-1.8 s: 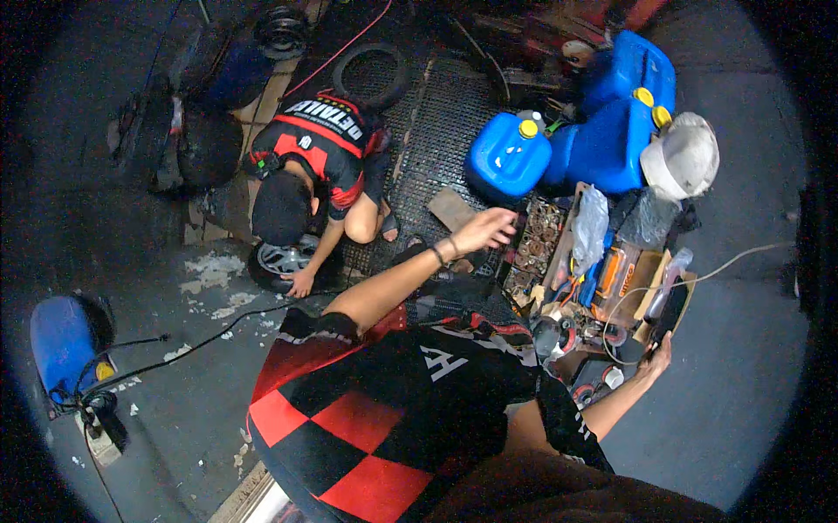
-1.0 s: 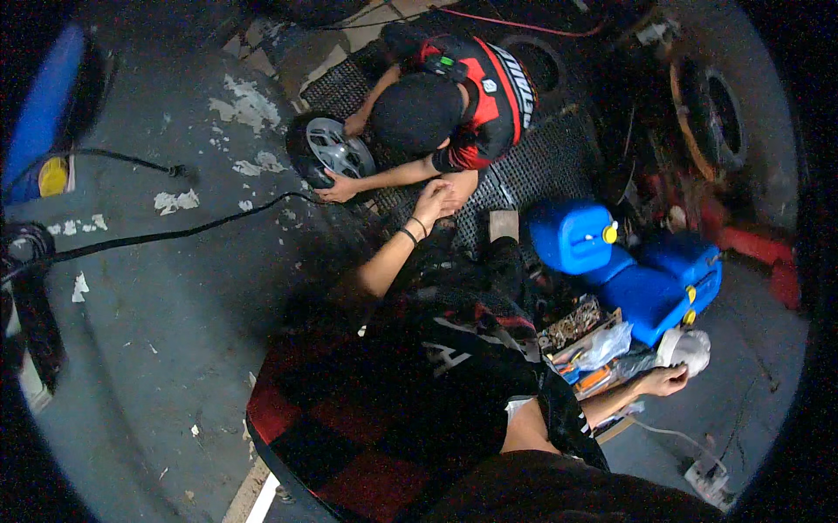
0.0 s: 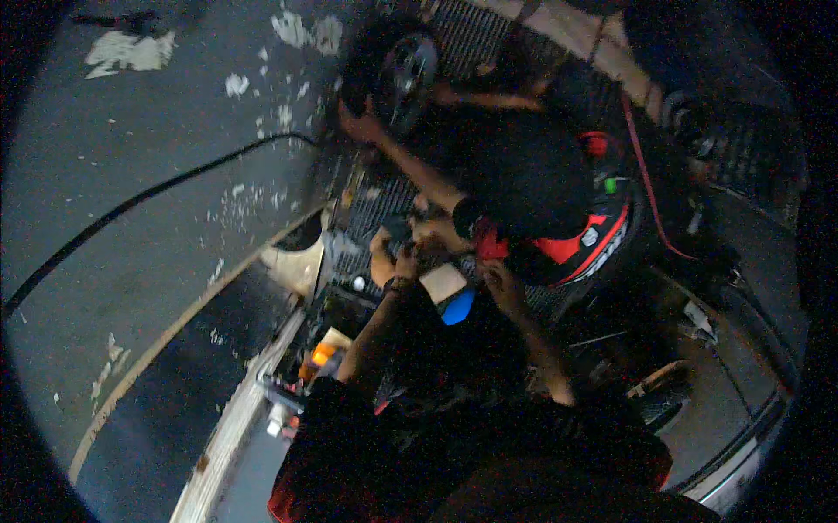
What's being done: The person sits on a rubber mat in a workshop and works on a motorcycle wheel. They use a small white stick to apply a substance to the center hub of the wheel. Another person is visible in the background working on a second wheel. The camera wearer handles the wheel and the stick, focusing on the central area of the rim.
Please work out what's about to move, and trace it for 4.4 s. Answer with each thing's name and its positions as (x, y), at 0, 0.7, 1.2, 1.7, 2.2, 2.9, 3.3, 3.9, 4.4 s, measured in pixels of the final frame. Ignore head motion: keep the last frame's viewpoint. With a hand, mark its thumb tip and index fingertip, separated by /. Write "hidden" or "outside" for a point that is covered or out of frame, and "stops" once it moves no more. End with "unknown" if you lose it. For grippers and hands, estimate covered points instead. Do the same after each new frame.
left hand: (408, 245)/(395, 240) (441, 249)/(439, 247) (452, 246)/(450, 243) (456, 247)/(456, 241) (425, 265)/(429, 256) (390, 415)/(387, 422) (384, 413)/(379, 419) (419, 273)/(422, 263) (384, 252)/(383, 245)
right hand: (488, 275)/(488, 262) (447, 281)/(441, 269) (358, 128)/(347, 114) (433, 249)/(433, 238) (434, 258)/(428, 242) (436, 281)/(429, 266) (463, 256)/(468, 240) (608, 248)/(605, 247) (579, 223)/(598, 222)

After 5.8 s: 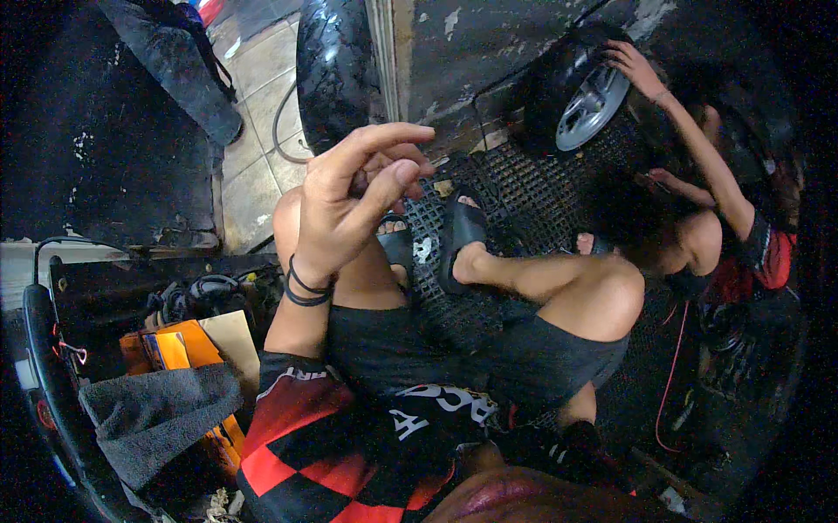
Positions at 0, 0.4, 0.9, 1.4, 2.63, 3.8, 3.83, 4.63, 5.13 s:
black motorcycle wheel with silver rim: (338, 72) (338, 72) (338, 72) (338, 72) (338, 72) (327, 79) (330, 80) (321, 79) (288, 115)
bare black tire without rim: hidden (594, 327) (569, 307) (522, 266) (494, 254) stops
left hand: (405, 164)/(417, 128) (358, 171)/(363, 132) (410, 184)/(417, 139) (340, 181)/(348, 134) (546, 150)/(558, 124) (287, 2)/(312, 15) (285, 1)/(312, 14) (272, 11)/(308, 4) (206, 88)/(241, 65)
right hand: (516, 254)/(530, 255) (441, 235)/(494, 268) (512, 246)/(516, 255) (537, 235)/(531, 238) (657, 405)/(648, 403) (594, 279)/(590, 270) (592, 277)/(588, 269) (556, 257)/(552, 257) (429, 135)/(425, 127)

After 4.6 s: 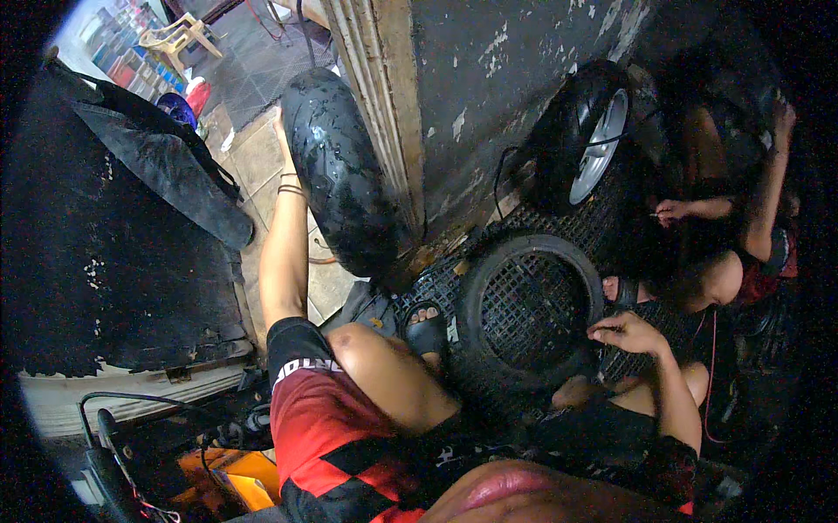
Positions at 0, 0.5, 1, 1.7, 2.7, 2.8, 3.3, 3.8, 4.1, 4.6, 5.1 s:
black motorcycle wheel with silver rim: (339, 173) (313, 217) (345, 254) (368, 268) (405, 295) (414, 301) (550, 319) (559, 287) (556, 284) (544, 281) (547, 275)
left hand: (275, 109)/(311, 95) (222, 207)/(254, 175) (291, 290)/(300, 251) (269, 260)/(301, 243) (271, 306)/(264, 257) (291, 303)/(286, 249) (633, 335)/(625, 282) (544, 199)/(523, 189) (506, 293)/(500, 287) (527, 315)/(517, 294) (534, 305)/(533, 284)
right hand: (597, 336)/(593, 334) (474, 261)/(466, 246) (295, 253)/(302, 199) (345, 231)/(335, 258) (504, 265)/(464, 282) (514, 260)/(479, 273) (657, 347)/(638, 284) (674, 294)/(663, 269) (677, 287)/(665, 263) (677, 321)/(674, 265) (667, 320)/(678, 264)

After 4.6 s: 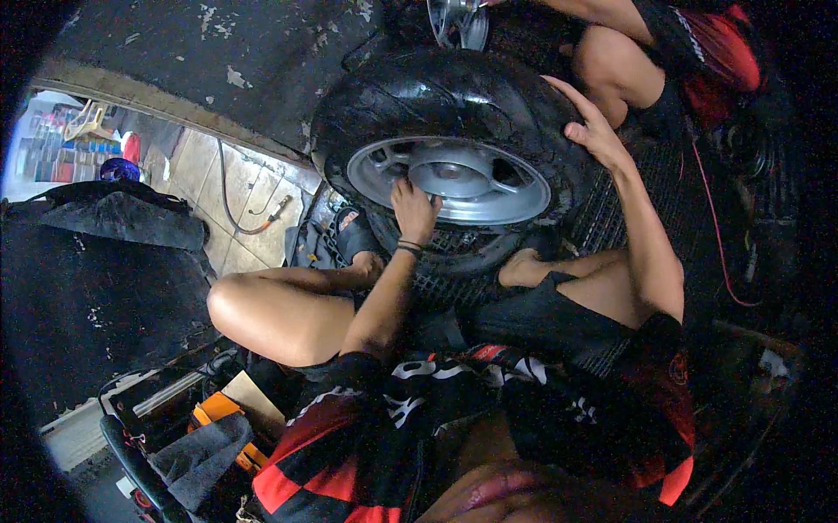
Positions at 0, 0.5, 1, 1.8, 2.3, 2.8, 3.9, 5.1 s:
black motorcycle wheel with silver rim: (448, 160) (450, 153) (442, 181) (442, 189) stops
left hand: (436, 198)/(415, 181) (439, 185)/(431, 166) (425, 230)/(409, 209) (425, 232)/(408, 221) (392, 269)/(390, 258) (387, 290)/(390, 287) (393, 276)/(397, 270) (445, 193)/(442, 174)
right hand: (564, 136)/(545, 78) (550, 139)/(542, 72) (545, 99)/(537, 85) (519, 115)/(520, 117) (512, 126)/(532, 116) (514, 125)/(537, 116) (510, 127)/(530, 115) (549, 149)/(550, 143)

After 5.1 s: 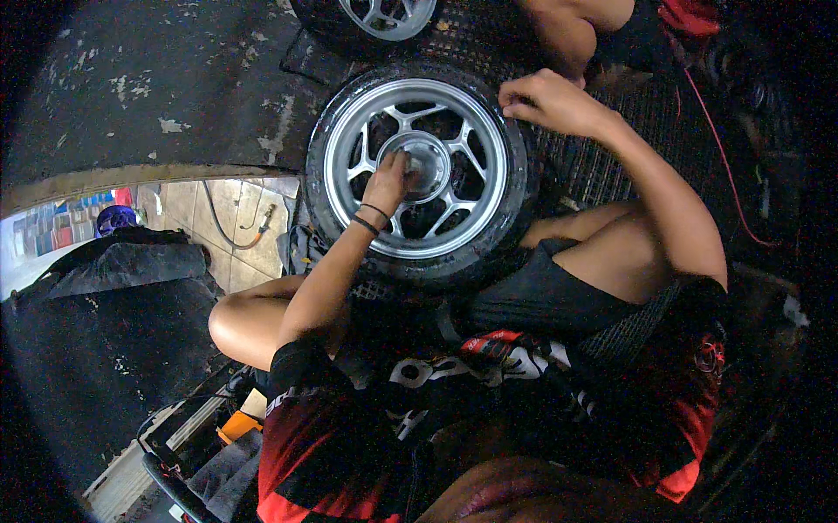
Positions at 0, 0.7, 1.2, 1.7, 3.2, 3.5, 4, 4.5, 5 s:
left hand: (415, 175)/(408, 156) (414, 178)/(413, 169) (412, 172)/(410, 168) (413, 176)/(409, 168) (409, 173)/(407, 170) (409, 171)/(407, 170) (385, 131)/(379, 129) (258, 103)/(257, 93) (386, 154)/(380, 143)
right hand: (510, 110)/(510, 103) (518, 108)/(518, 100) (522, 108)/(523, 100) (520, 108)/(521, 99) (507, 126)/(505, 117) (510, 127)/(505, 118) stops

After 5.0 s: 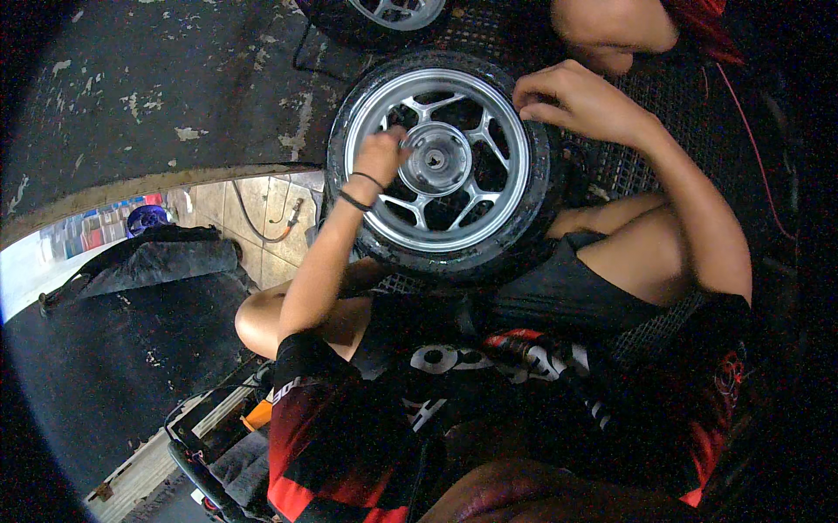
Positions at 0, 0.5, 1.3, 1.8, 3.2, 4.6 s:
left hand: (408, 146)/(402, 134) (436, 165)/(428, 147) (429, 149)/(428, 146) (427, 155)/(426, 152) (277, 108)/(279, 102) (430, 161)/(430, 159)
right hand: (529, 114)/(525, 104) (531, 115)/(529, 104) (536, 114)/(533, 102) (534, 110)/(532, 101) (534, 107)/(529, 97) (547, 98)/(543, 89)

